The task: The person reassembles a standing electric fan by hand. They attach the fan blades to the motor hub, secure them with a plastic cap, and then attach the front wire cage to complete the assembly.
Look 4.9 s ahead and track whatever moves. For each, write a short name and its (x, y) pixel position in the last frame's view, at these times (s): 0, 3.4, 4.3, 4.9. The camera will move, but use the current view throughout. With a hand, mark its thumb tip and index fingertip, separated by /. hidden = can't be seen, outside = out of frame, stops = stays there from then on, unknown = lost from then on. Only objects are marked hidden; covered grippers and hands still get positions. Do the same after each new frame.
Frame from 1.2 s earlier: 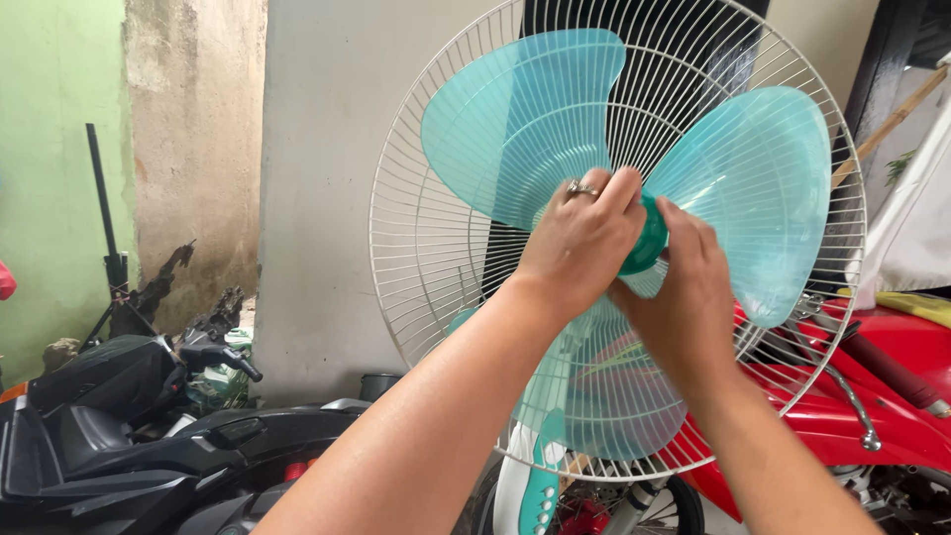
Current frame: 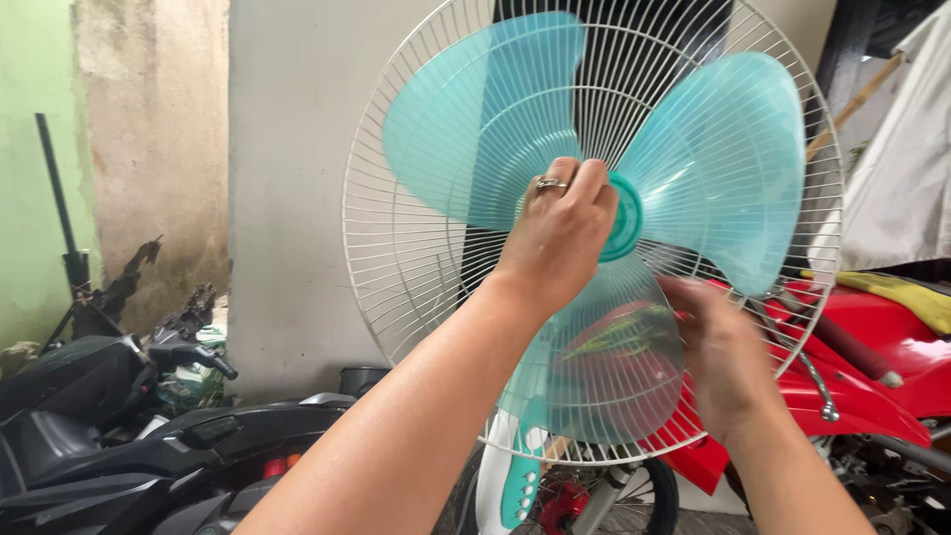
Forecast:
right hand: (694, 287)/(653, 285) (694, 521)/(733, 467) outside outside

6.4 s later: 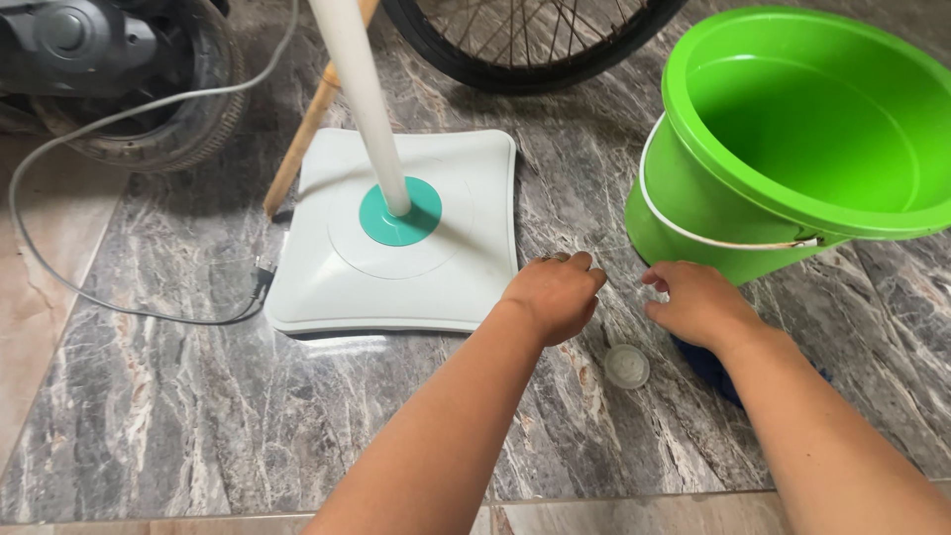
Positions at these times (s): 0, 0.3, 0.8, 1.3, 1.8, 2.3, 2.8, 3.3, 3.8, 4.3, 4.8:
round translucent white plastic cap: (626, 366) (626, 366) (626, 366) (623, 368) (607, 316) (617, 232) (602, 192) (596, 147) (678, 46) outside outside
left hand: (589, 303)/(592, 290) (613, 321)/(606, 307) (606, 326)/(599, 307) (578, 346)/(576, 336) (588, 313)/(575, 301) (621, 234)/(604, 214) (579, 203)/(585, 169) (543, 162)/(557, 124) (535, 55)/(542, 26) outside unknown
right hand: (647, 309)/(649, 279) (663, 338)/(657, 305) (654, 379)/(647, 324) (632, 389)/(628, 353) (624, 308)/(612, 314) (646, 203)/(603, 220) (644, 150)/(589, 181) (653, 109)/(588, 137) (763, 4)/(663, 13) outside outside

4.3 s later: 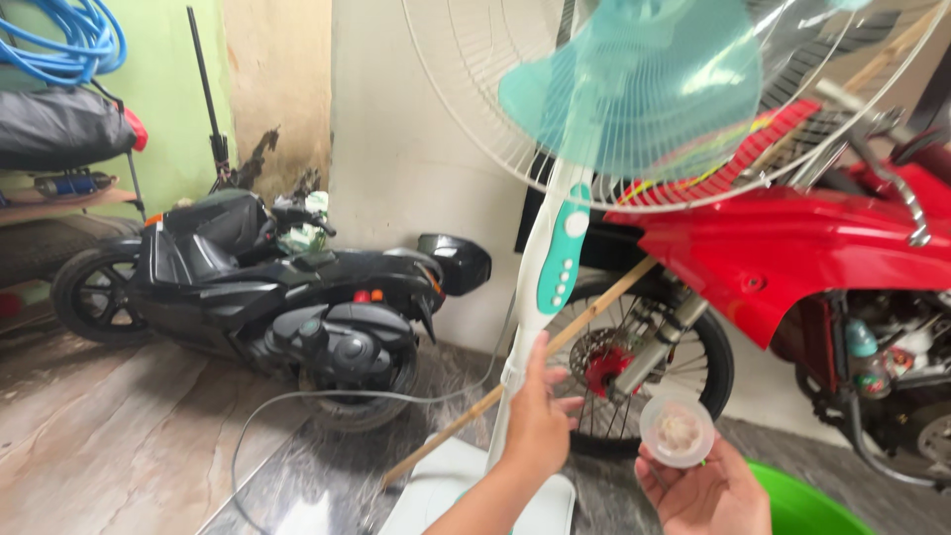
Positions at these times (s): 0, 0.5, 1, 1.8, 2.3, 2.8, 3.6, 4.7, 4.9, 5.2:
teal three-blade fan propeller: (642, 30) (642, 30) (642, 30) (642, 30) (642, 30) (642, 30) outside outside stops
round translucent white plastic cap: (676, 431) (694, 383) (694, 292) (690, 182) (682, 149) (677, 146) (754, 40) outside stops
left hand: (554, 414)/(544, 340) (572, 314)/(598, 271) (569, 198)/(579, 183) (561, 146)/(558, 153) (560, 170)/(562, 164) (536, 143)/(529, 133) outside/(531, 8) outside outside outside
right hand: (717, 433)/(676, 415) (745, 388)/(709, 364) (743, 289)/(714, 269) (748, 164)/(702, 162) (729, 144)/(695, 134) (725, 139)/(692, 130) (815, 22)/(774, 19) outside outside outside

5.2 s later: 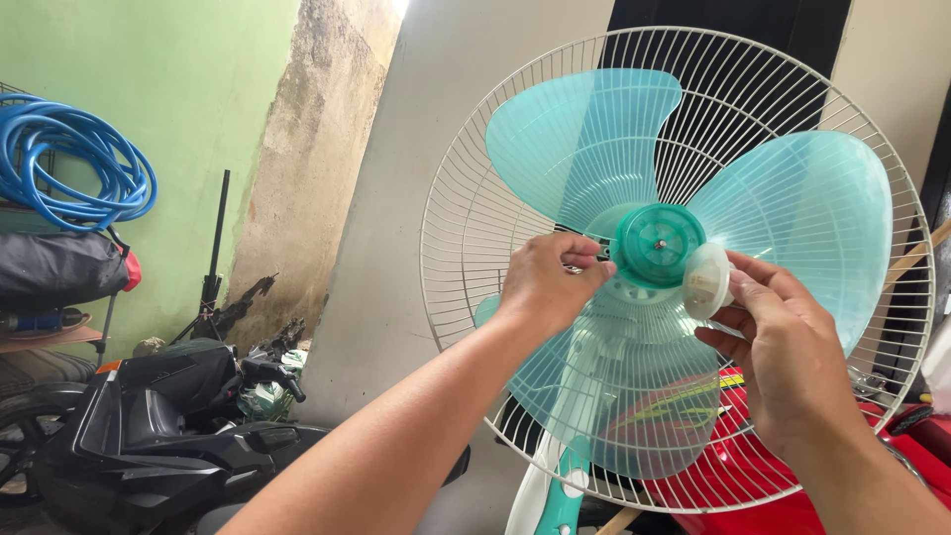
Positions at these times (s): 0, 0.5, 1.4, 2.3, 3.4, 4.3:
round translucent white plastic cap: (706, 281) (716, 265) (678, 225) (664, 242) (668, 243) (665, 275)
left hand: (610, 268)/(591, 254) (644, 251)/(612, 267) (655, 256)/(631, 276) (643, 267)/(619, 251) (644, 277)/(622, 279) (635, 280)/(622, 276)
right hand: (743, 271)/(719, 258) (750, 257)/(724, 239) (691, 246)/(674, 207) (685, 261)/(662, 223) (684, 238)/(724, 226) (741, 260)/(724, 214)

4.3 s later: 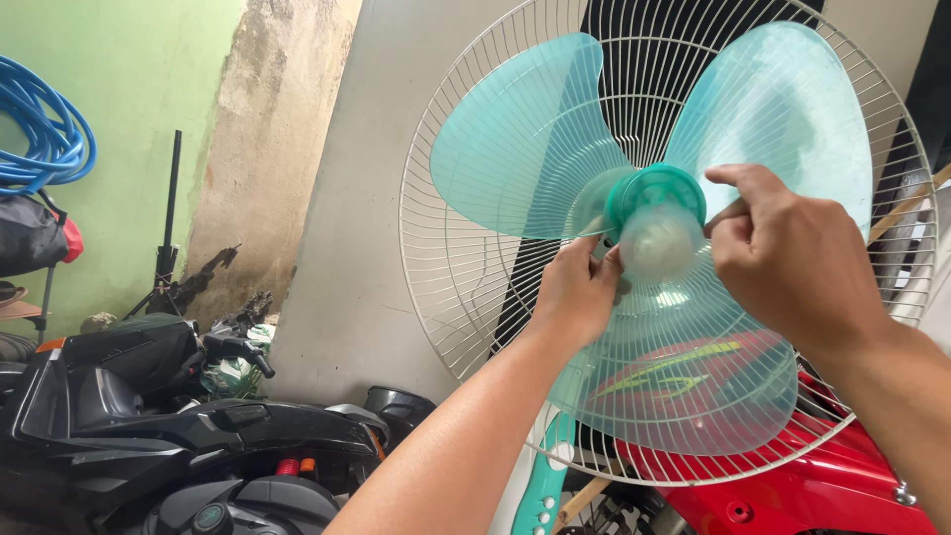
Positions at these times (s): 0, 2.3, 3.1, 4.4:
left hand: (626, 248)/(611, 244) outside outside outside

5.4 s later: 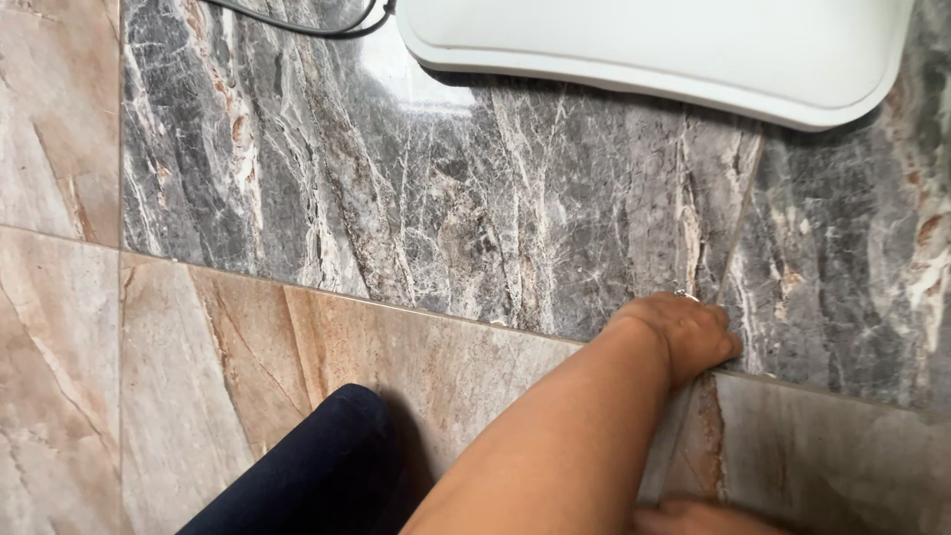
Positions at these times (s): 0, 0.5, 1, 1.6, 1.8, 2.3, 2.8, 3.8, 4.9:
round translucent white plastic cap: hidden hidden (841, 171) (909, 46) (918, 33) outside hidden hidden hidden
left hand: (688, 367)/(720, 357) (718, 233)/(740, 211) (801, 187)/(848, 110) (882, 145)/(878, 11) (896, 136)/outside outside unknown
right hand: outside (698, 321)/(701, 281) (876, 130)/(864, 106) outside/(918, 15) outside outside unknown

